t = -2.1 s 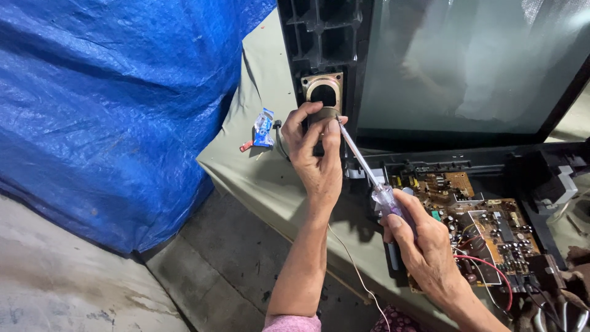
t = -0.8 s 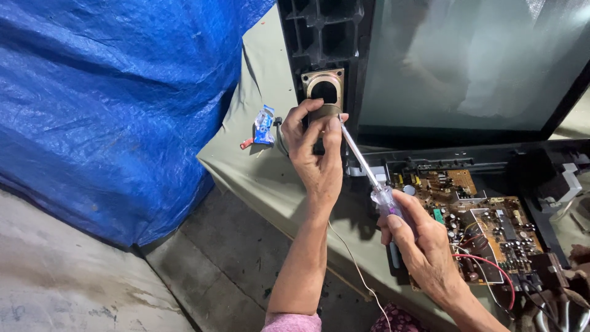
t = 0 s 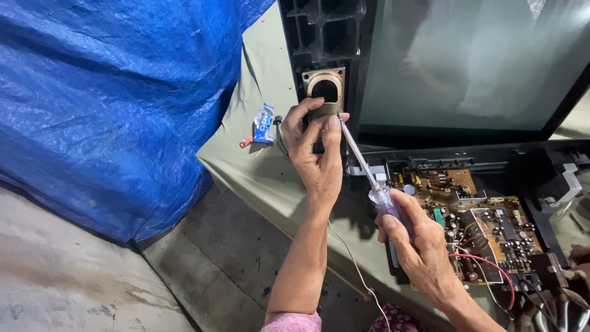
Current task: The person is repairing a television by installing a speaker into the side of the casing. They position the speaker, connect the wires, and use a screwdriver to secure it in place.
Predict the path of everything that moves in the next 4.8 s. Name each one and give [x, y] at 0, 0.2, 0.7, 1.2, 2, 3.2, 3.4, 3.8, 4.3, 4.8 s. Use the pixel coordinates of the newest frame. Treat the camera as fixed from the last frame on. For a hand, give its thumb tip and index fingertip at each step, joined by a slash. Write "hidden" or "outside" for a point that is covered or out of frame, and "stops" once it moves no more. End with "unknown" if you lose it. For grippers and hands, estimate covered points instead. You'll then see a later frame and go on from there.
screwdriver with clear purple handle: [379, 190] [379, 190] [380, 192] [401, 184] [397, 177] [382, 169] [382, 167] [376, 164] [371, 161] [368, 160]
small dark screw: [338, 114] [339, 114] [343, 116] [376, 94] [364, 92] [347, 86] [348, 82] [342, 81] stops
left hand: [332, 119]/[347, 122] [332, 119]/[346, 118] [331, 119]/[345, 115] [345, 123]/[335, 110] [346, 122]/[317, 105] [346, 124]/[318, 99] [344, 125]/[317, 100] stops
right hand: [389, 218]/[385, 195] [391, 220]/[384, 196] [393, 220]/[381, 197] [416, 208]/[394, 195] [403, 208]/[401, 191] [393, 191]/[380, 184] [393, 189]/[378, 183] [387, 186]/[374, 181] [383, 182]/[369, 178] [381, 182]/[367, 177]

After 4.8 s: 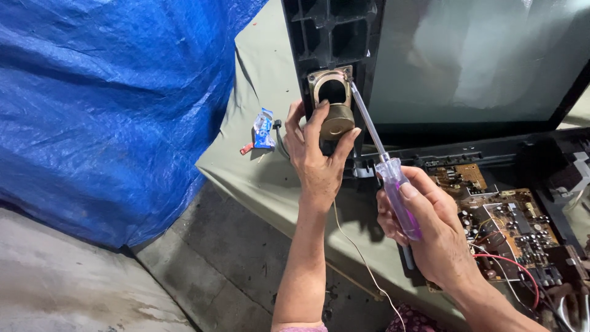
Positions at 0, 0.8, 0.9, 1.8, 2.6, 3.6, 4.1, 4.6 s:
right hand: [402, 186]/[385, 181] [403, 185]/[377, 180] [404, 186]/[376, 180] [407, 185]/[373, 180] [414, 181]/[376, 181] stops

